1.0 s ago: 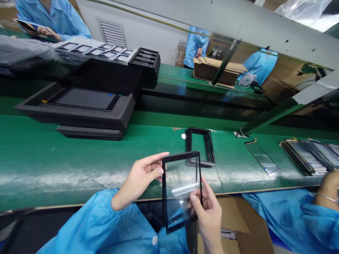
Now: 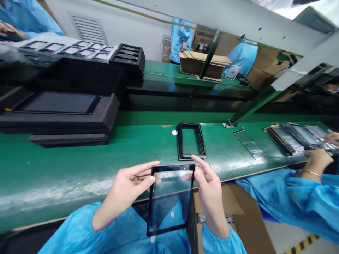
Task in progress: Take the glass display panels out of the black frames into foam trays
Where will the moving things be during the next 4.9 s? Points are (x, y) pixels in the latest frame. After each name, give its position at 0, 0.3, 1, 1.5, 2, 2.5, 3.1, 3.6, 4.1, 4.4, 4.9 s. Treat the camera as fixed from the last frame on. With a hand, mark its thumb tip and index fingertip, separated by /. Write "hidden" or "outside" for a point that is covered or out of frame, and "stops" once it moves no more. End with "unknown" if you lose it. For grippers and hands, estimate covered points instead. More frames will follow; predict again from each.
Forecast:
black-bordered glass panel: (171, 199) (169, 202) (167, 182) (168, 188) (166, 198) (160, 197) (159, 203) (164, 202) (162, 184) (159, 196) (108, 102)
thin black frame: (171, 199) (170, 201) (167, 182) (169, 187) (165, 198) (160, 197) (160, 202) (165, 201) (162, 184) (159, 197) (107, 101)
left hand: (158, 177)/(160, 163) (156, 177)/(158, 166) (153, 169)/(150, 156) (151, 173)/(146, 161) (164, 175)/(171, 175) (170, 182)/(179, 177) (157, 174)/(163, 167) (161, 190)/(169, 171) (145, 168)/(144, 154) (164, 177)/(171, 178) (76, 89)/(66, 71)
right hand: (195, 170)/(193, 158) (192, 168)/(188, 167) (202, 170)/(192, 177) (206, 173)/(196, 175) (195, 180)/(191, 178) (183, 181)/(179, 175) (187, 168)/(178, 180) (173, 176)/(170, 179) (189, 172)/(187, 170) (180, 179)/(178, 177) (203, 165)/(199, 160)

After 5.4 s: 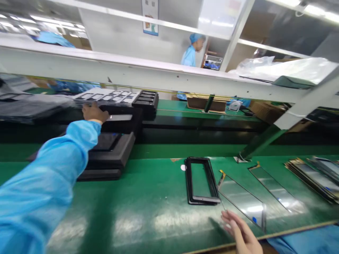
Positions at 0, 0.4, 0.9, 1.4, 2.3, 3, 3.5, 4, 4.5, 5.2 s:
black-bordered glass panel: (243, 200) (244, 205) (254, 227) (242, 248) (184, 248) (180, 242) (181, 239) (180, 247) outside (179, 235)
thin black frame: (202, 181) (202, 181) (201, 178) (202, 182) (170, 212) (180, 238) (181, 235) (181, 246) outside (179, 235)
left hand: (115, 104)/(111, 101) (188, 155)/(186, 153) (194, 156)/(192, 152) (187, 160)/(187, 152) (156, 202)/(158, 189) (160, 208)/(163, 191) (162, 207)/(164, 189) (166, 213)/(168, 198) (163, 228)/(166, 212) (161, 214)/(157, 197)
right hand: (233, 219)/(228, 214) (237, 222)/(241, 210) (265, 249)/(262, 236) (253, 245)/(258, 223) (197, 236)/(201, 210) (195, 237)/(202, 212) (195, 235)/(202, 211) (205, 225)/(210, 201) (204, 219)/(200, 215) (219, 219)/(210, 230)

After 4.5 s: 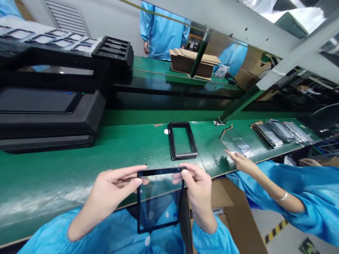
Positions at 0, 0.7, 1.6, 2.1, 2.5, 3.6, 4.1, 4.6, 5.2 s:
black-bordered glass panel: (160, 200) (159, 184) (159, 193) (156, 200) (162, 202) (164, 193) (28, 104) (27, 102) (27, 102)
thin black frame: (160, 200) (159, 184) (159, 193) (156, 200) (162, 202) (164, 193) (28, 104) (27, 102) (27, 102)
black-bordered glass panel: (233, 145) (233, 145) (233, 145) (233, 145) (233, 145) (233, 145) (233, 145) (224, 163) (218, 176)
left hand: (144, 181)/(146, 169) (141, 171)/(136, 158) (154, 176)/(159, 174) (154, 173)/(161, 166) (155, 182)/(160, 162) (154, 177)/(156, 165) (3, 124)/(22, 110) (101, 116)/(110, 113) (173, 119)/(171, 117)
right hand: (183, 168)/(179, 166) (196, 167)/(187, 176) (181, 177)/(177, 174) (186, 169)/(174, 171) (180, 173)/(172, 180) (188, 175)/(185, 172) (177, 165)/(174, 155) unknown

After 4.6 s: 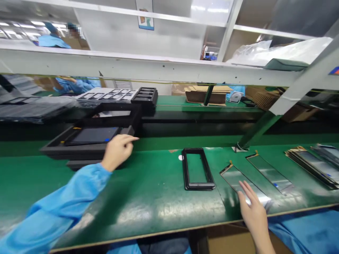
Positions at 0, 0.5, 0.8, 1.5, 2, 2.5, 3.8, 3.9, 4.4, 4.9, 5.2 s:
black-bordered glass panel: (242, 202) (242, 217) (228, 218) (174, 222) (175, 224) (171, 218) (166, 228) (165, 229) (166, 226) (165, 224) (164, 219)
thin black frame: (198, 168) (197, 165) (190, 168) (159, 202) (161, 213) (171, 219) (168, 229) (168, 231) (167, 229) (167, 226) (166, 221)
left hand: (132, 143)/(138, 141) (187, 144)/(186, 143) (172, 148)/(173, 142) (149, 186)/(154, 174) (150, 188)/(154, 175) (153, 191)/(158, 178) (155, 203)/(159, 189) (154, 203)/(159, 190) (155, 203)/(158, 192) (160, 212)/(166, 193) (157, 203)/(162, 190)

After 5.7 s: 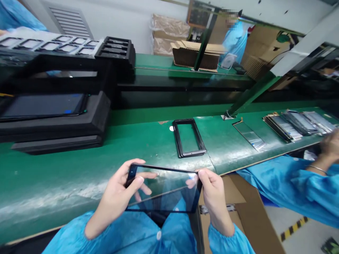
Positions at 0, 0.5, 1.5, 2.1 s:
black-bordered glass panel: (163, 189) (166, 193) (166, 203) (170, 190)
thin black frame: (163, 189) (166, 193) (166, 203) (170, 190)
left hand: (146, 170)/(140, 163) (160, 177)/(166, 171) (158, 177)/(163, 169) (156, 173)/(157, 163)
right hand: (199, 168)/(193, 176) (189, 176)/(185, 172) (196, 168)/(186, 173) (204, 165)/(195, 160)

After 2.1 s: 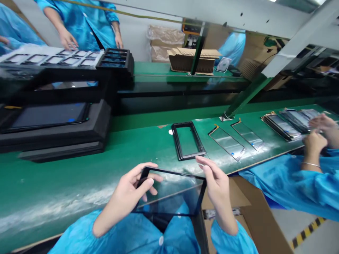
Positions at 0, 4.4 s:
left hand: (156, 176)/(157, 166) (59, 105)/(63, 99)
right hand: (202, 166)/(194, 162) (205, 169)/(204, 162)

